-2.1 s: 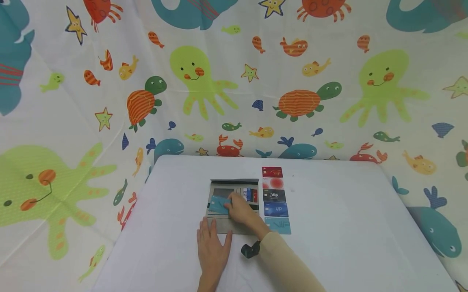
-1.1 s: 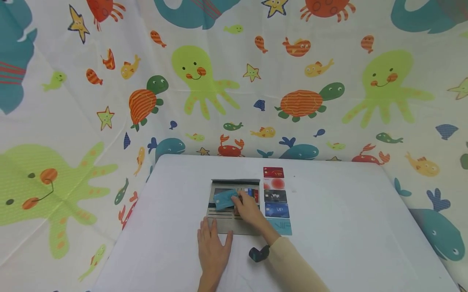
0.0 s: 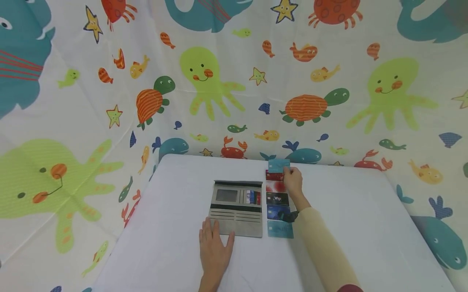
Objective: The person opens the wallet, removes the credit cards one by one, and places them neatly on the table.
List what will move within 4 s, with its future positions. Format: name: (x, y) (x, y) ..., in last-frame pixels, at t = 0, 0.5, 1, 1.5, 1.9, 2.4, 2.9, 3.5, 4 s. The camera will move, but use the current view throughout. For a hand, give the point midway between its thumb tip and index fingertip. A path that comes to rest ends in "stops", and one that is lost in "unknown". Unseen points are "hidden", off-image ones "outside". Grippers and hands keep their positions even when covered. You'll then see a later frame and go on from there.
teal credit card: (279, 165) (299, 174) stops
right hand: (282, 169) (304, 175) (304, 180) (305, 180) (299, 180) (270, 182) (245, 194) (241, 198) (241, 199)

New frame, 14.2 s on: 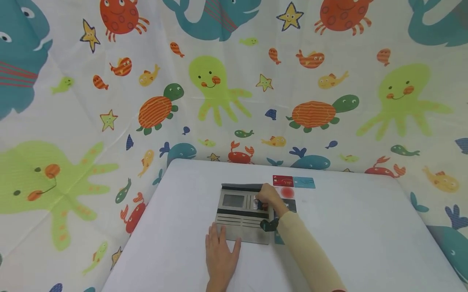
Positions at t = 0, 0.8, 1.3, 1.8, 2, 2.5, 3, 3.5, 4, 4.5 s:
white patterned credit card: (256, 202) (263, 203) (280, 190) (311, 197) (310, 198) (306, 196) stops
right hand: (255, 198) (268, 200) (286, 187) (318, 195) (317, 198) (315, 200) (307, 194) (264, 198) (255, 205) (256, 205)

